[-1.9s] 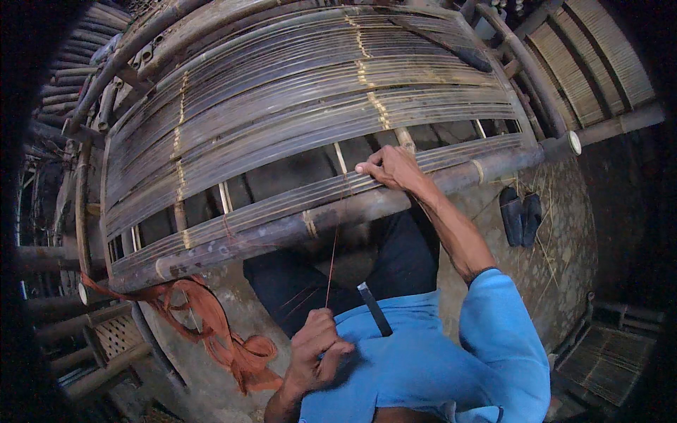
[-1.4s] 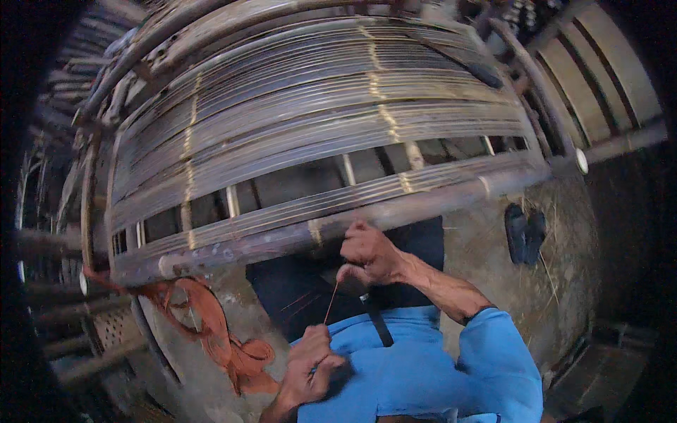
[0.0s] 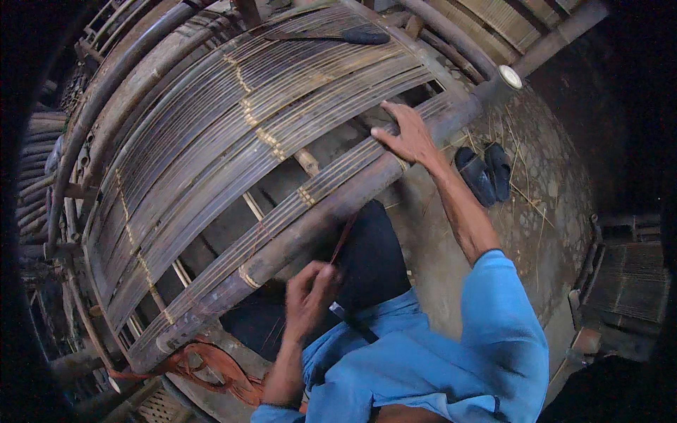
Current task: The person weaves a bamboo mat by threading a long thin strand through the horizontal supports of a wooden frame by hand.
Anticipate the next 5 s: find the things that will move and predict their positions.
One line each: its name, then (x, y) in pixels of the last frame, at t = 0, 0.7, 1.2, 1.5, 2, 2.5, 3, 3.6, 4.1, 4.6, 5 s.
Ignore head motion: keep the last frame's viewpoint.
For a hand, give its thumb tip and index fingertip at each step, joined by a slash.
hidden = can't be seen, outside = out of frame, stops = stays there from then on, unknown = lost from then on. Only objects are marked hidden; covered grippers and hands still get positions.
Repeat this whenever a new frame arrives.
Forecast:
thin orange string: (343, 238) (351, 157) (391, 136) (397, 129) (394, 226) (405, 139) (382, 138) (354, 168) (408, 134) (385, 157) (411, 140)
left hand: (331, 270)/(336, 279) (302, 173)/(296, 172) (383, 122)/(377, 123) (397, 123)/(393, 116) (268, 194)/(262, 195) (146, 308)/(137, 297) (343, 160)/(330, 151) (303, 174)/(298, 168) (250, 198)/(242, 194) (362, 172)/(356, 174) (406, 160)/(412, 158)
right hand: (376, 132)/(386, 104) (407, 121)/(408, 115) (395, 116)/(396, 118) (405, 113)/(406, 116) (503, 228)/(500, 239) (434, 151)/(438, 143) (418, 104)/(412, 120) (391, 146)/(412, 165) (414, 105)/(419, 107) (403, 137)/(413, 139) (419, 130)/(415, 140)

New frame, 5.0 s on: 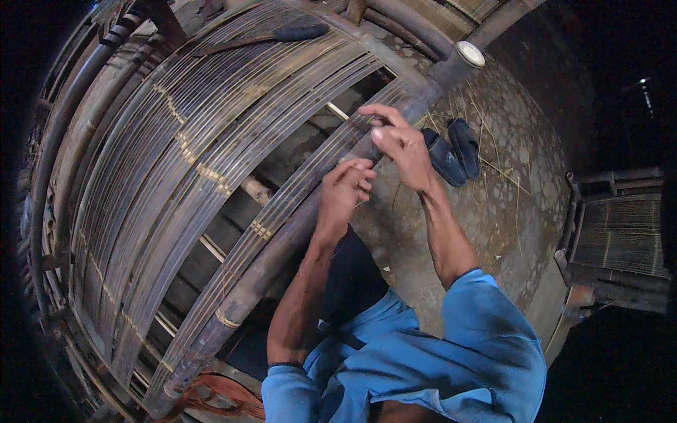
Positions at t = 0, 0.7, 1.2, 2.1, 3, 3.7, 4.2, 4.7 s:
thin orange string: (365, 143) (335, 184) (352, 245) (338, 271) (338, 271) (338, 271) (338, 271) (344, 262)
long gray bamboo slat: hidden hidden hidden (224, 207) (236, 224) (225, 248) (227, 252) (263, 208)
left hand: (363, 168)/(369, 163) (292, 225)/(302, 239) (383, 331)/(378, 330) (175, 295)/(165, 285) (176, 308)/(175, 319) (161, 340)/(161, 342) (168, 340)/(167, 341) (252, 283)/(249, 285)
right hand: (371, 137)/(369, 148) (360, 133)/(365, 140) (356, 186)/(371, 204) (311, 124)/(319, 102) (325, 130)/(338, 114) (302, 147)/(313, 137) (302, 157)/(314, 147) (357, 192)/(368, 186)

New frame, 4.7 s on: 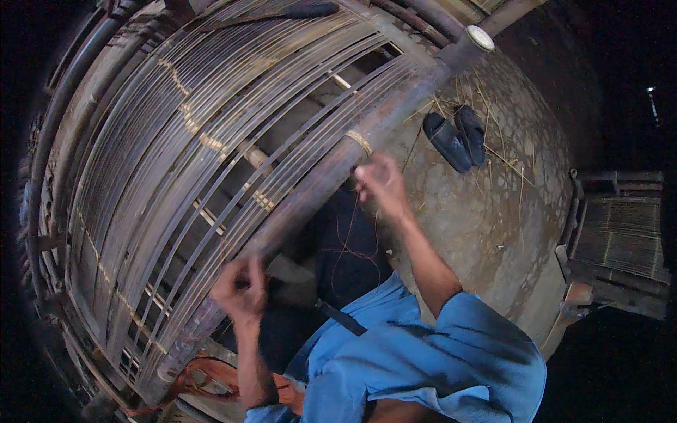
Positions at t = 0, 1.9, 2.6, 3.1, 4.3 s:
thin orange string: (349, 238) (344, 103) (444, 133) (373, 234) (353, 105)
left hand: (251, 257)/(248, 260) (339, 93)/(336, 101) (319, 121)/(308, 121) (201, 320)/(186, 299) (324, 117)/(315, 130)
right hand: (364, 167)/(375, 163) (350, 87)/(354, 90) (585, 187)/(549, 145) (468, 194)/(470, 197) (400, 62)/(390, 85)

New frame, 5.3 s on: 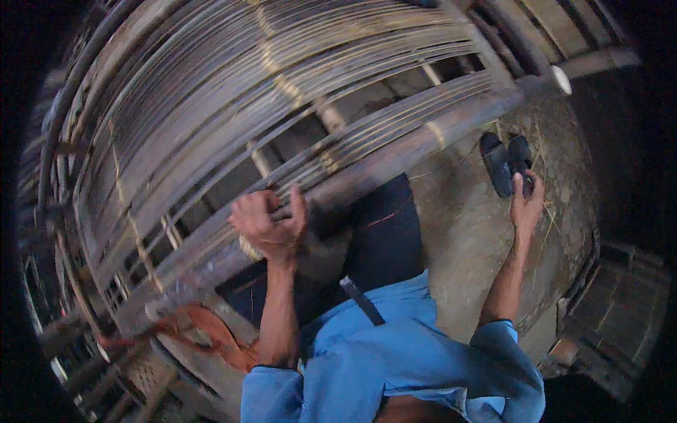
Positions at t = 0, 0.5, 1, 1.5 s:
thin orange string: (245, 286) (245, 286) (250, 290) (260, 226)
left hand: (299, 187)/(277, 194) (265, 210)/(257, 211) (202, 275)/(203, 272) (203, 191)/(204, 181)
right hand: (515, 170)/(516, 171) (285, 157)/(297, 148) (294, 157)/(309, 152) (284, 150)/(283, 139)

